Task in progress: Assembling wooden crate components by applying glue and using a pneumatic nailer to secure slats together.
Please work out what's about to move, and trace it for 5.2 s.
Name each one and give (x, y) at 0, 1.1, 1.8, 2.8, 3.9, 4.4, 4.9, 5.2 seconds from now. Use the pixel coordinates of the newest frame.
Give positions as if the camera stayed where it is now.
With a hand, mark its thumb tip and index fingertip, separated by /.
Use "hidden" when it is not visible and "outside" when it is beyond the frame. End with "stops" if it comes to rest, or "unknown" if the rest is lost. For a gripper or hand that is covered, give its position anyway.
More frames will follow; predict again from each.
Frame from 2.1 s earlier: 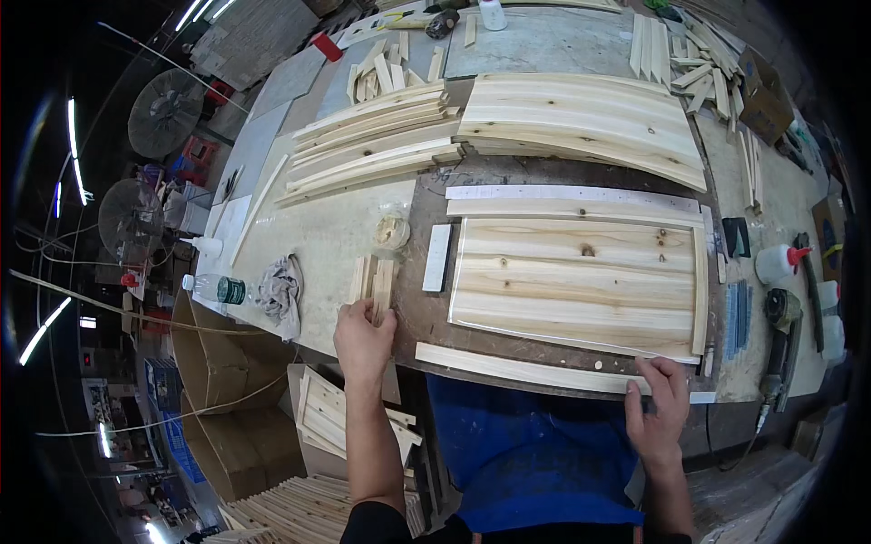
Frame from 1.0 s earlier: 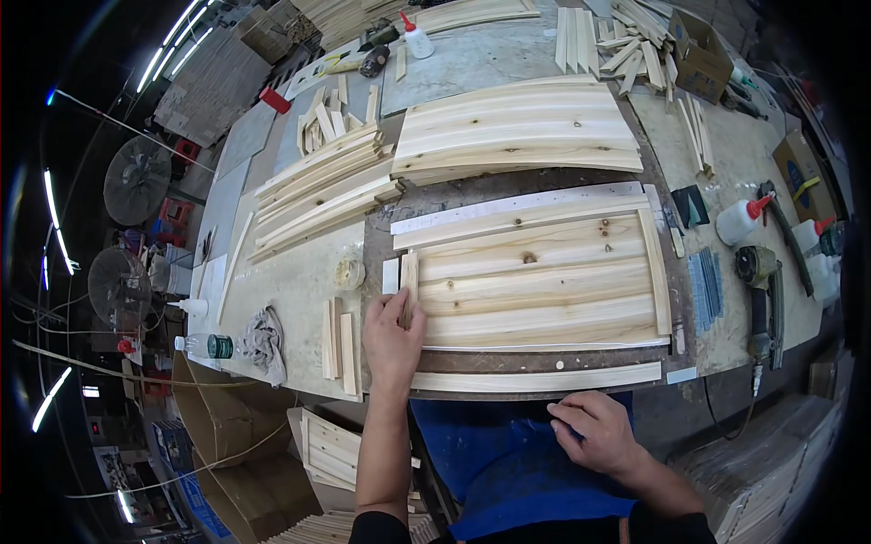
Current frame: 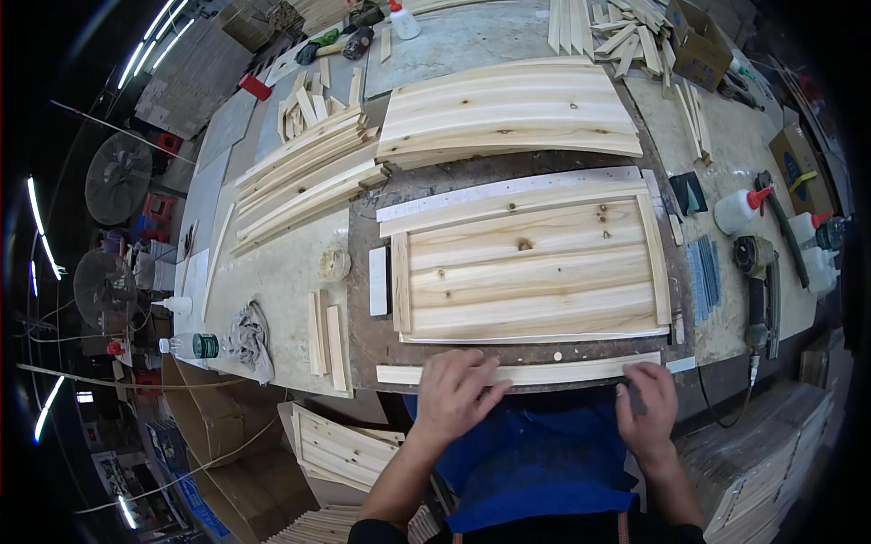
long wooden slat: (520, 374) (518, 334) (519, 337) (530, 336) stops
pneumatic nail gun: (757, 282) (757, 282) (756, 284) (710, 213) (699, 213) (720, 280) (717, 287) (722, 332)
left hand: (500, 383)/(495, 361) (501, 350)/(507, 332) (521, 352)/(536, 332) (554, 353)/(565, 332) stops
right hand: (613, 396)/(618, 379) (660, 346)/(667, 332) (747, 308)/(771, 287) (688, 217)/(691, 216) (681, 216)/(682, 210) (701, 288)/(700, 274) (699, 298)/(699, 277) (704, 343)/(704, 317)

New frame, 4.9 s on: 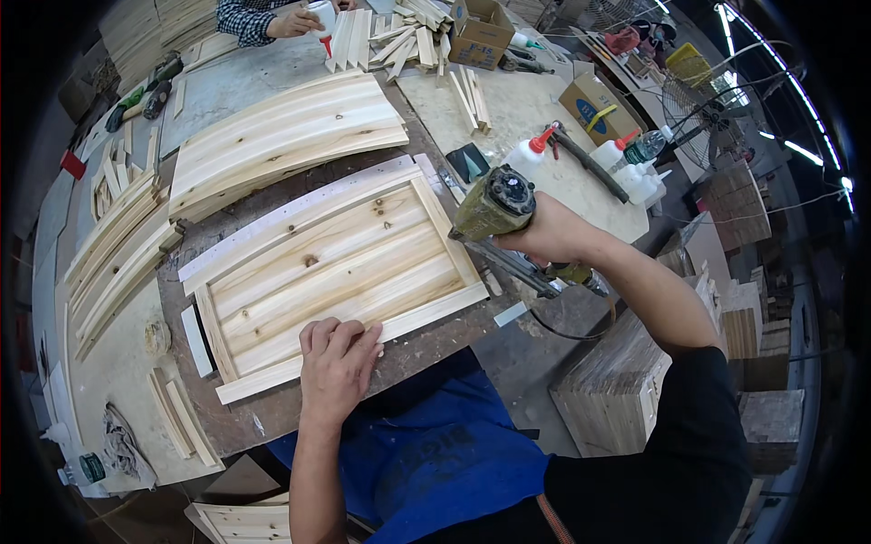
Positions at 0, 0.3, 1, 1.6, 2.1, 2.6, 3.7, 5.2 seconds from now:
long wooden slat: (357, 345) (355, 345) (353, 346) (346, 348) (342, 349) (349, 349) (343, 351) (336, 350)
pneumatic nail gun: (514, 228) (536, 264) (538, 283) (573, 206) (568, 214) (568, 214) (568, 214) (484, 205)
right hand: (499, 246)/(494, 228) (522, 282)/(513, 260) (523, 300)/(514, 278) (569, 220)/(578, 200) (466, 263)/(470, 241) (471, 241)/(476, 241) (465, 247)/(465, 247) (474, 228)/(474, 211)

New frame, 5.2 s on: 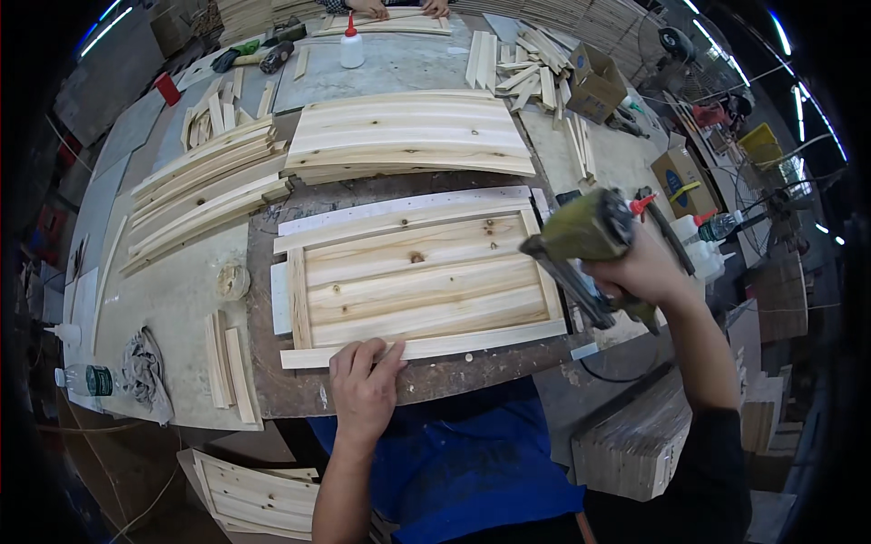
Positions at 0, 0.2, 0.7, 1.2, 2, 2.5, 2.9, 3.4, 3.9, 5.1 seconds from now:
pneumatic nail gun: (599, 252) (519, 212) (503, 205) (448, 196) (389, 192) (340, 207) (333, 212) (334, 231) (343, 265) (343, 315)
right hand: (583, 269)/(585, 254) (505, 223)/(515, 221) (484, 216)/(495, 216) (437, 214)/(444, 208) (378, 213)/(393, 207) (329, 231)/(343, 223) (323, 236)/(332, 227) (325, 256)/(325, 238) (342, 289)/(335, 268) (355, 343)/(354, 318)

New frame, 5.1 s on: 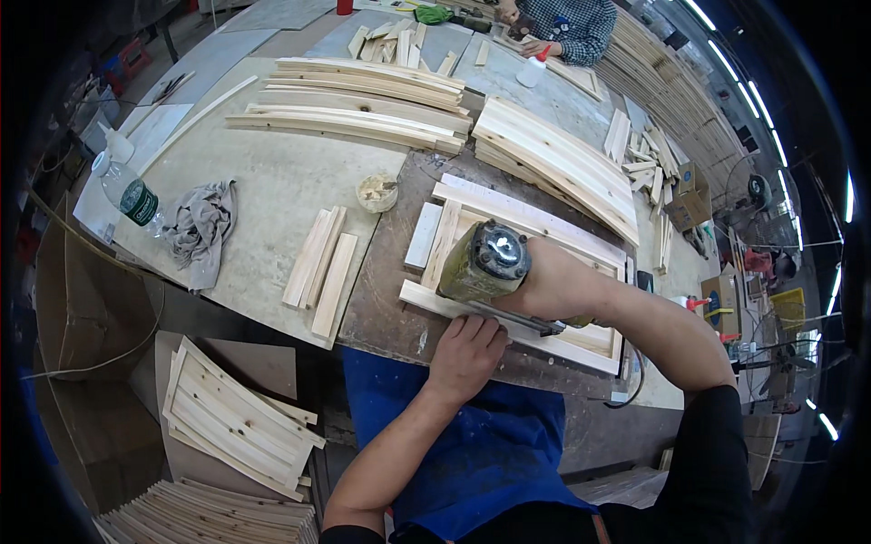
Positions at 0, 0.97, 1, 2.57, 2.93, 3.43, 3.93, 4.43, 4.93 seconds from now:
long wooden slat: (514, 333) (522, 328) (523, 330) (669, 377) (669, 377) (669, 377) hidden hidden hidden
wooden panel with edge slats: (533, 269) (533, 269) (533, 269) (533, 269) (533, 269) (555, 271) (593, 138) hidden (166, 417)
pneumatic nail gun: (493, 275) (570, 330) (570, 332) (661, 372) (655, 362) (671, 369) stops
left hand: (503, 346)/(501, 334) (454, 324)/(454, 319) (454, 323)/(453, 318) (481, 326)/(485, 298) (436, 300)/(435, 281) (475, 271)/(480, 246) (346, 323)/(230, 280) unknown
right hand: (496, 302)/(495, 282) (563, 357)/(562, 331) (565, 357)/(564, 332) (656, 376)/(667, 364) (640, 366)/(664, 353) (644, 387)/(676, 379) (567, 378)/(588, 352) (557, 370)/(563, 347) (560, 372)/(566, 351)

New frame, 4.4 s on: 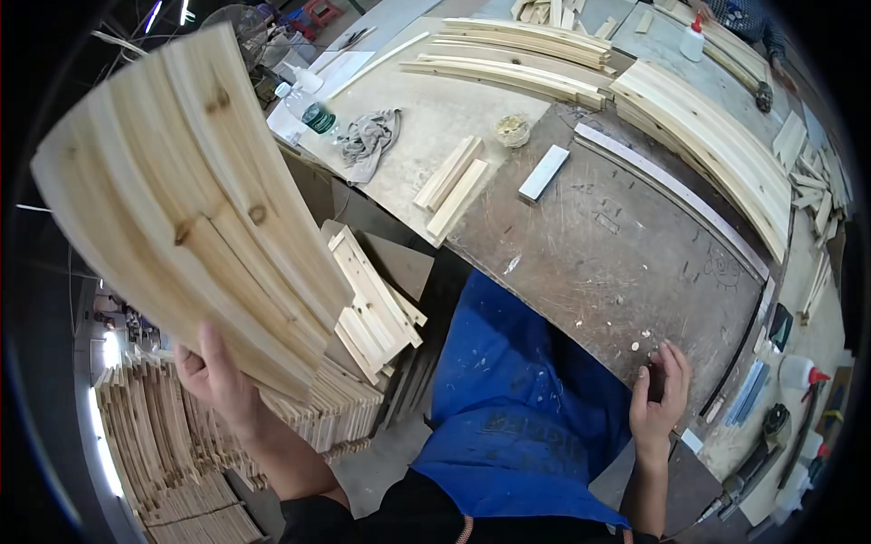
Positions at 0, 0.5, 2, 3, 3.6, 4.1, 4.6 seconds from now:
wooden panel with edge slats: (191, 218) (300, 265) (356, 300) (365, 272) stops
plain wooden panel: (714, 143) (714, 143) (714, 143) (692, 210) (651, 275) (649, 267) (658, 271)
left hand: (207, 331)/(190, 302) (318, 289)/(296, 275) (386, 318)/(388, 308) (430, 273)/(398, 244) (532, 284)/(535, 247) (534, 254)/(546, 225) (543, 261)/(553, 230)
right hand: (649, 370)/(663, 345) (650, 375)/(665, 352) (641, 378)/(652, 355) (743, 333)/(755, 300) (651, 390)/(681, 362) (716, 396)/(750, 383) (751, 431)/(777, 426)

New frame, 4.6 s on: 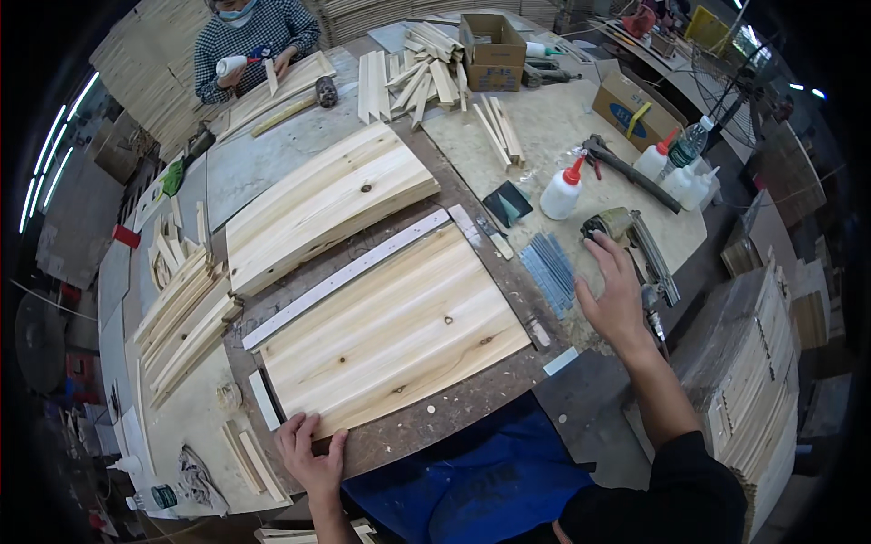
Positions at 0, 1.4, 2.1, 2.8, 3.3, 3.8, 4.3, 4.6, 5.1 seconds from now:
plain wooden panel: (392, 330) (371, 341) stops
white glue bottle with red nozzle: (562, 193) (371, 352) (311, 399) (308, 400) (306, 391) (297, 350) (284, 308) (281, 297) (319, 269)
right hand: (588, 272)/(598, 236) (380, 378)/(370, 322) (321, 419)/(306, 379) (315, 415)/(306, 381) (313, 407)/(306, 375) (295, 365)/(295, 337) (275, 322)/(279, 301) (271, 311)/(275, 290) (307, 285)/(313, 261)

